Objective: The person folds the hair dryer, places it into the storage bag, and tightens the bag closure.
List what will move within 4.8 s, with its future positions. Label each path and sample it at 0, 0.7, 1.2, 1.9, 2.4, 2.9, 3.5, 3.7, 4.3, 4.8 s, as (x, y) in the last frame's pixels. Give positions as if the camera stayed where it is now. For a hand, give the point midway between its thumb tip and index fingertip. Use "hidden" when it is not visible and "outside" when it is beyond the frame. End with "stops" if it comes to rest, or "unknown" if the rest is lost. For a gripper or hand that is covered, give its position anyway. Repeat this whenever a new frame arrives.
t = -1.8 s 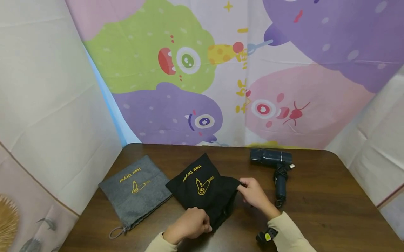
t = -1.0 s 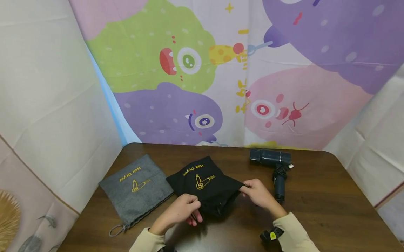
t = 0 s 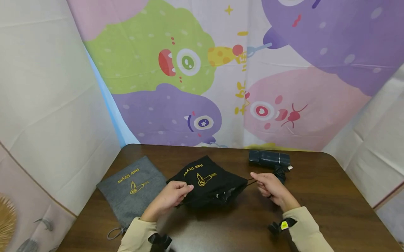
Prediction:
left hand: (187, 188) (196, 195) (204, 186) (193, 176) (184, 177) (190, 179) (194, 179) (194, 179) (191, 181) (196, 181)
right hand: (253, 177) (254, 168) (248, 163) (258, 159) (263, 164) (257, 171) (254, 172) (250, 173) (236, 175) (228, 183)

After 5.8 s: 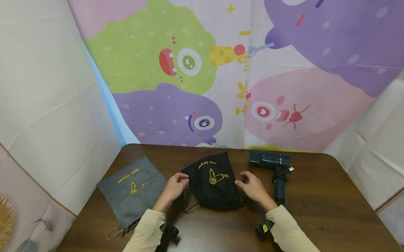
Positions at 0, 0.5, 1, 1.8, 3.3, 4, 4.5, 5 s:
left hand: (187, 176) (187, 171) (192, 167) (206, 159) (234, 152) (247, 158) (245, 162) (253, 166)
right hand: (234, 175) (237, 175) (238, 175) (243, 172) (259, 166) (274, 167) (284, 172) (276, 174)

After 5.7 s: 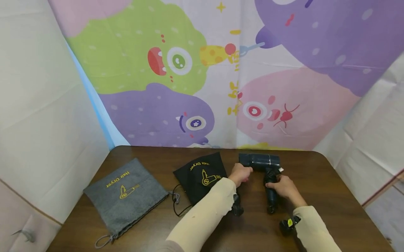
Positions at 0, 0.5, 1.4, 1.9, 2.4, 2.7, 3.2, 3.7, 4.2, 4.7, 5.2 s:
dark teal folding hair dryer: (264, 165) (261, 168) (261, 169) (261, 163) (253, 158) (249, 157) (241, 157) (235, 158) (228, 160) (222, 163) (219, 167)
left hand: (243, 166) (236, 164) (237, 164) (238, 158) (229, 157) (224, 156) (218, 154) (213, 157) (207, 160) (201, 163) (199, 163)
right hand: (267, 178) (267, 180) (267, 181) (265, 175) (261, 171) (259, 170) (254, 169) (250, 169) (245, 169) (241, 171) (238, 174)

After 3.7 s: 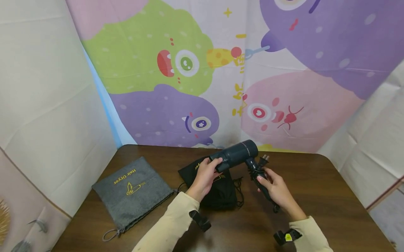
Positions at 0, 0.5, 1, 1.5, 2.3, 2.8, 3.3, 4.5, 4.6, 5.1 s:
dark teal folding hair dryer: (239, 157) (233, 159) (227, 161) (224, 166) (218, 174) (215, 178) (214, 179) (214, 180) (214, 180) (219, 180)
left hand: (217, 156) (211, 159) (206, 162) (204, 162) (209, 164) stops
right hand: (254, 169) (249, 169) (245, 171) (242, 173) (237, 178) (235, 180) (234, 179) (235, 180) (235, 179) (234, 177)

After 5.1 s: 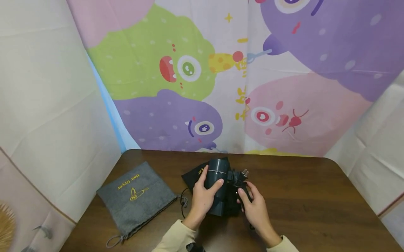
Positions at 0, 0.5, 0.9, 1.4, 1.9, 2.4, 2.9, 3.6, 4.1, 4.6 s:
left hand: (213, 169) (212, 170) (212, 171) (212, 169) (210, 171) (210, 173) (208, 171) (204, 170) (205, 171) (208, 174)
right hand: (237, 181) (238, 183) (238, 183) (236, 183) (228, 183) (228, 182) (228, 180) (230, 181) (230, 187) (232, 186)

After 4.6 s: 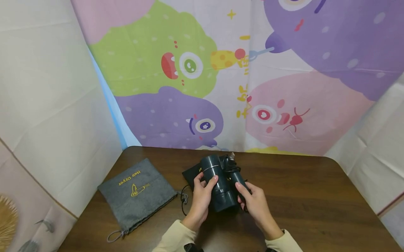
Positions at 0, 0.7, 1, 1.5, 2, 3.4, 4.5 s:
left hand: (208, 171) (207, 172) (203, 172) (193, 174) (177, 177) (165, 199) (164, 193)

